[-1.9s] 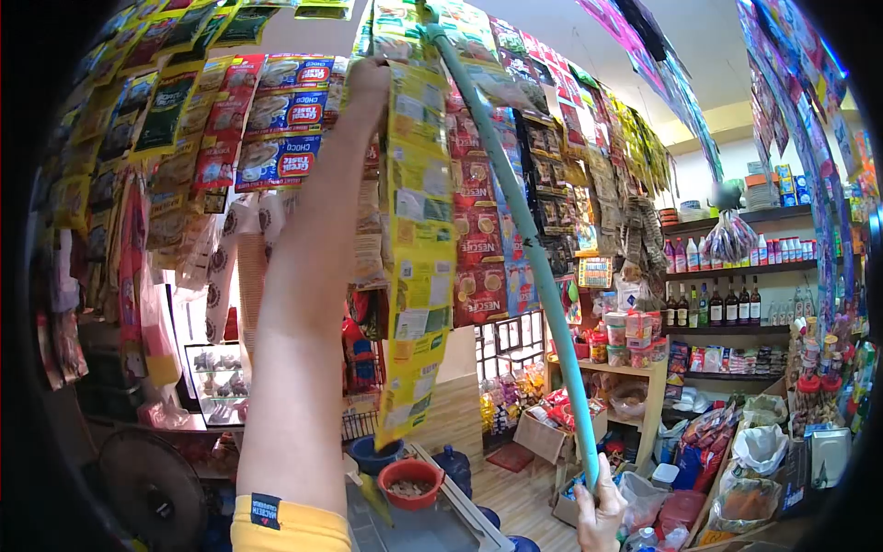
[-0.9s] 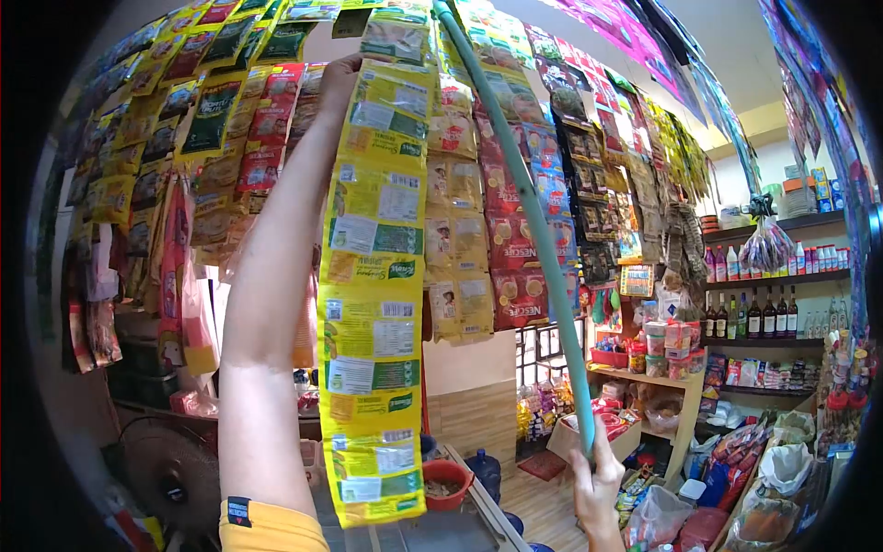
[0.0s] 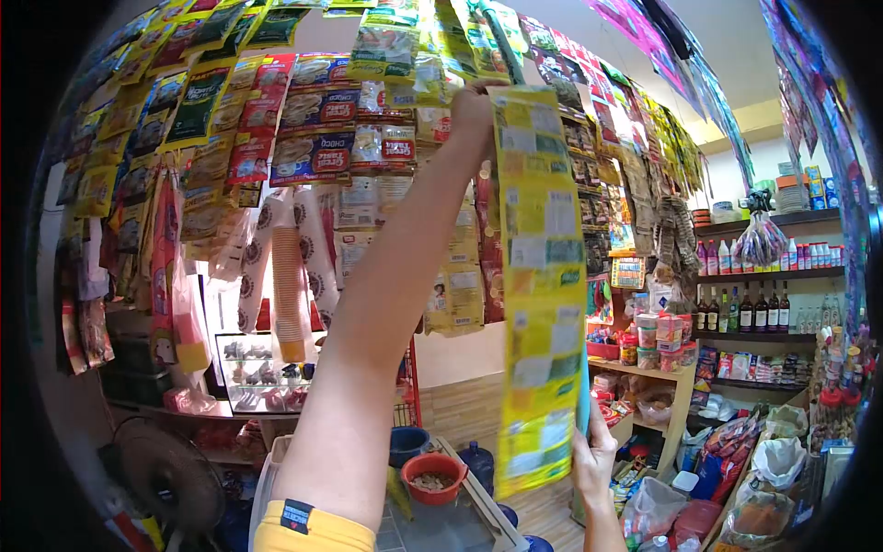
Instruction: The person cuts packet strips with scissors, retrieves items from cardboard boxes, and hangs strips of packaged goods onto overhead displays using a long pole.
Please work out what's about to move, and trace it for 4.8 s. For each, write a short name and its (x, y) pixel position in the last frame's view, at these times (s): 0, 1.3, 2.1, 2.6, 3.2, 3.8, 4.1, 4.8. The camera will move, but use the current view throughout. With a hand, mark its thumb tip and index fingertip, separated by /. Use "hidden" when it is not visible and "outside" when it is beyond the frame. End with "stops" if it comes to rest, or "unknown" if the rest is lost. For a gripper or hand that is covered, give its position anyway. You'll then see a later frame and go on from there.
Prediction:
long teal forked pole: (584, 393) (583, 247) (622, 436) outside outside outside outside (593, 549)
yellow-green Knorr sachet strip: (541, 283) (493, 327) (539, 445) (521, 423) (525, 445) (552, 427) (587, 435) (628, 298)
left hand: (511, 89)/(512, 85) (483, 151)/(484, 145) (527, 334)/(524, 334) (534, 347)/(534, 340) (504, 398)/(519, 400) (562, 394)/(559, 349) (580, 476)/(557, 403) (630, 419)/(635, 359)
right hand: (574, 427)/(587, 395) (594, 426)/(611, 393) outside outside unknown

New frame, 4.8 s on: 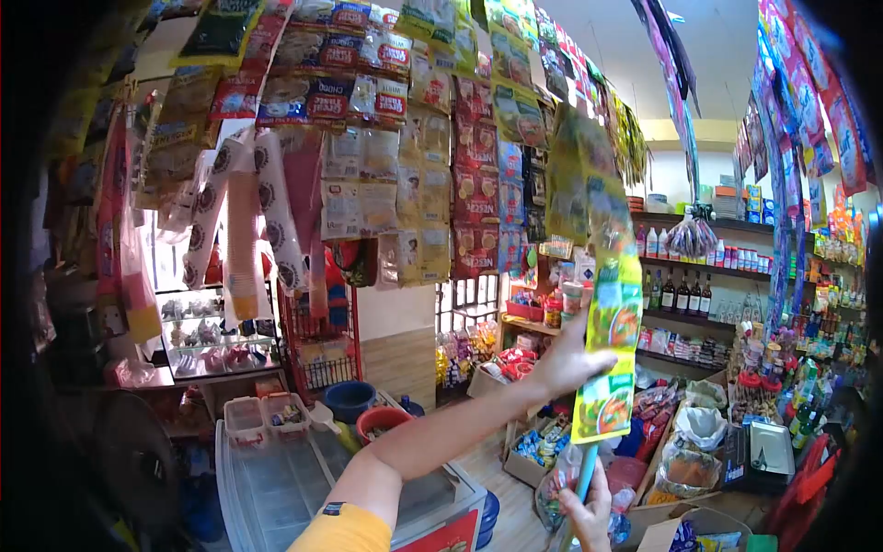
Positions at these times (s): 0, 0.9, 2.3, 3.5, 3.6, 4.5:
long teal forked pole: (588, 466) (569, 182) (599, 252) (583, 508) (585, 510) outside
yellow-green Knorr sachet strip: (610, 269) outside (515, 73) hidden hidden hidden
left hand: (614, 357)/(616, 314) (552, 50)/(539, 22) (499, 140)/(492, 110) (582, 454)/(586, 443) (597, 463)/(601, 454) outside
right hand: (568, 485)/(584, 456) (575, 274)/(584, 232) (560, 494)/(568, 489) (563, 519)/(572, 512) (563, 521)/(573, 515) outside

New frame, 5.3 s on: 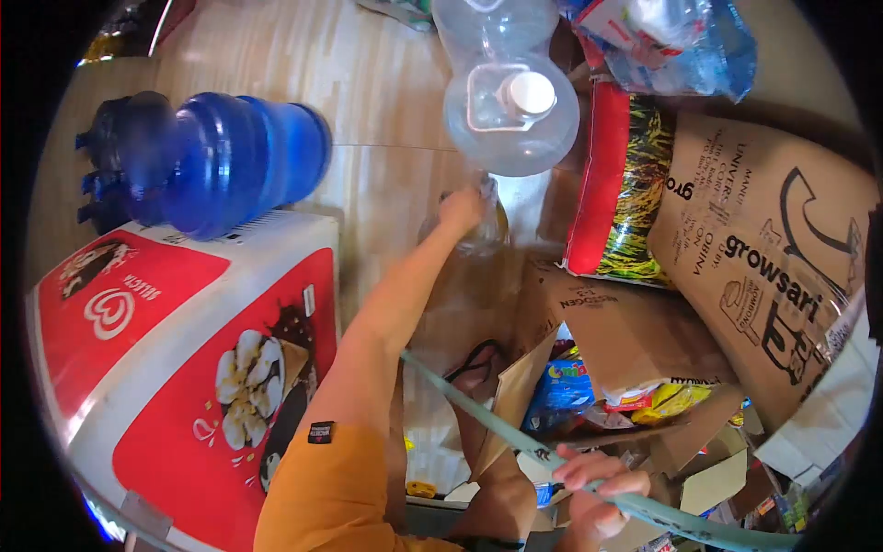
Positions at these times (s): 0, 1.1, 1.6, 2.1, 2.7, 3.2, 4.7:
long teal forked pole: (635, 504) outside outside outside outside outside (663, 548)
clear plastic jug with amber residue: (466, 232) (571, 188) (570, 202) (565, 205) (555, 207) stops
left hand: (486, 201)/(473, 203) (598, 191)/(590, 200) (630, 215)/(613, 196) (577, 241)/(580, 190) (559, 464)/(578, 449) (526, 516)/(543, 502) (656, 398)/(640, 374)
right hand: (612, 519)/(604, 485) outside outside outside unknown

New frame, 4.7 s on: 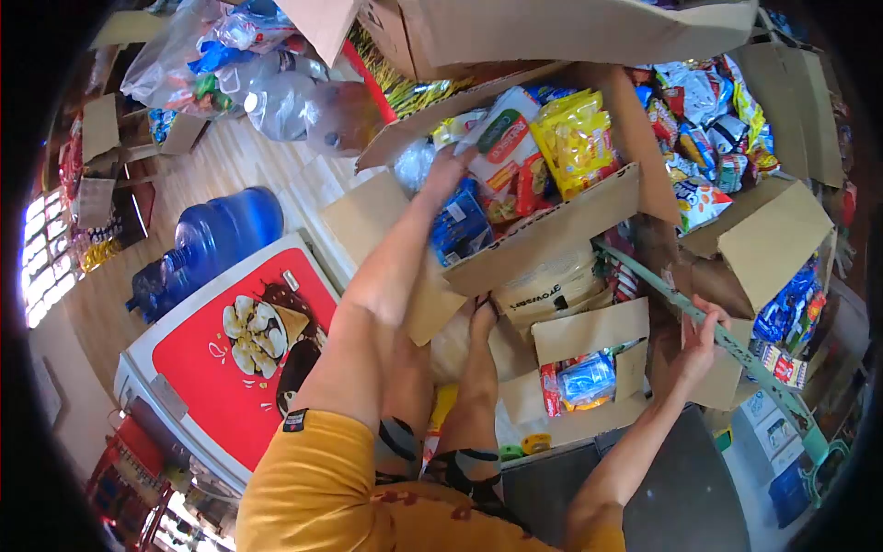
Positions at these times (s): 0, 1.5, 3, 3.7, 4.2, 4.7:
long teal forked pole: (731, 345) (777, 355) (779, 416) (788, 409) (789, 452) hidden
cream Kopiko coffee sachet strip: (455, 130) (478, 189) (670, 316) (656, 292) (721, 343) (695, 421)
small translucent plastic bag: (414, 163) (368, 221) (390, 169) (440, 205) outside outside
white, red and green sauce pouch: (505, 152) hidden (481, 182) stops
left hand: (479, 149)/(471, 150) (484, 260)/(438, 215) (377, 192)/(377, 190) (436, 229)/(439, 227) (569, 24)/(543, 9) outside
right hand: (716, 312)/(710, 309) (698, 310)/(697, 283) (712, 388)/(739, 341) (698, 363)/(730, 317) (750, 418)/(769, 370) (722, 476)/(738, 449)

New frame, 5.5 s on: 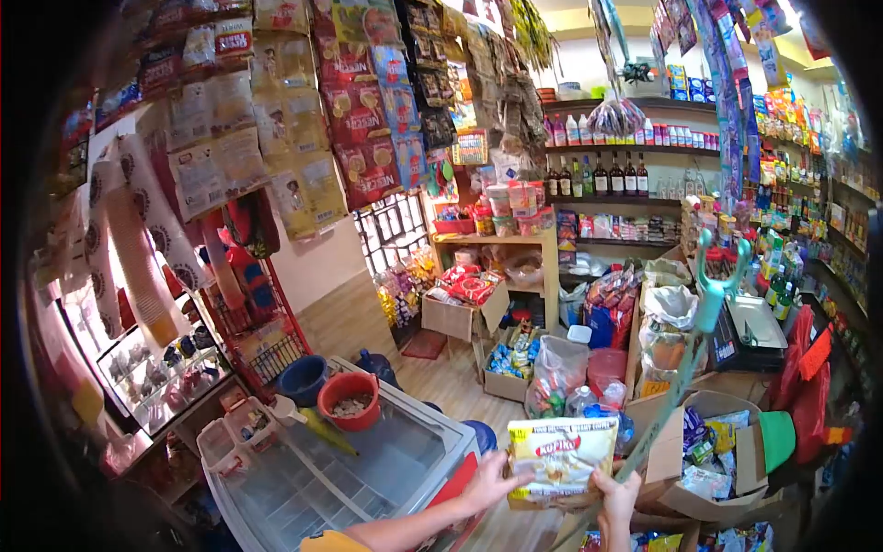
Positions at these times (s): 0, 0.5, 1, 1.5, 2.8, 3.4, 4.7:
long teal forked pole: (665, 407) (604, 342) (598, 308) (584, 276) (558, 277) (508, 272) (545, 199)
cream Kopiko coffee sachet strip: (560, 462) (535, 380) (550, 336) (537, 330) (521, 314) (499, 330) (511, 301)
left hand: (531, 477)/(519, 459) (507, 370)/(509, 364) (528, 323)/(529, 320) (510, 322)/(499, 318) (504, 298)/(506, 287) (467, 322)/(483, 326) (489, 291)/(494, 288)
right hand: (595, 476)/(605, 466) (568, 390)/(570, 388) (578, 344)/(580, 339) (561, 322)/(563, 316) (547, 313)/(550, 310) (508, 307)/(514, 305) (556, 276)/(558, 260)

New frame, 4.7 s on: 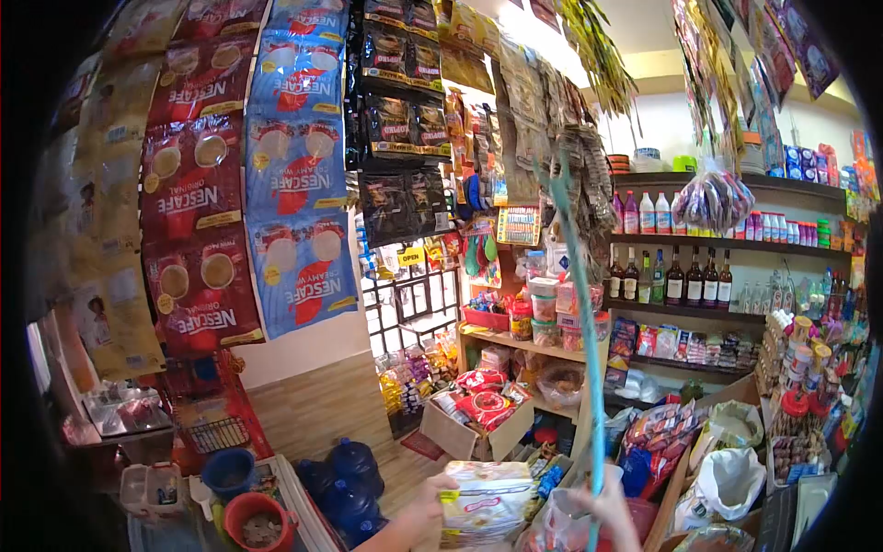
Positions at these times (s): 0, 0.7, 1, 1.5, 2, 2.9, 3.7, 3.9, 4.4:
long teal forked pole: (590, 352) (514, 306) (548, 287) (570, 316) (565, 336) (581, 246) (568, 187) (564, 157) (583, 181)
cream Kopiko coffee sachet strip: (487, 504) (419, 508) (416, 499) (452, 468) (504, 419) (518, 425) (503, 396) (500, 394) (507, 395)
left hand: (454, 486)/(471, 474) (388, 499)/(406, 475) (385, 493)/(400, 463) (421, 454)/(429, 424) (482, 405)/(482, 373) (498, 413)/(497, 379) (483, 378)/(480, 348) (479, 381)/(476, 353) (490, 381)/(488, 359)
right hand: (569, 497)/(584, 465) (516, 415)/(534, 381) (532, 392)/(552, 365) (565, 423)/(578, 402) (570, 427)/(582, 407) (578, 279)/(585, 257) (562, 184)/(565, 166) (560, 157)/(562, 143) (578, 186)/(583, 170)

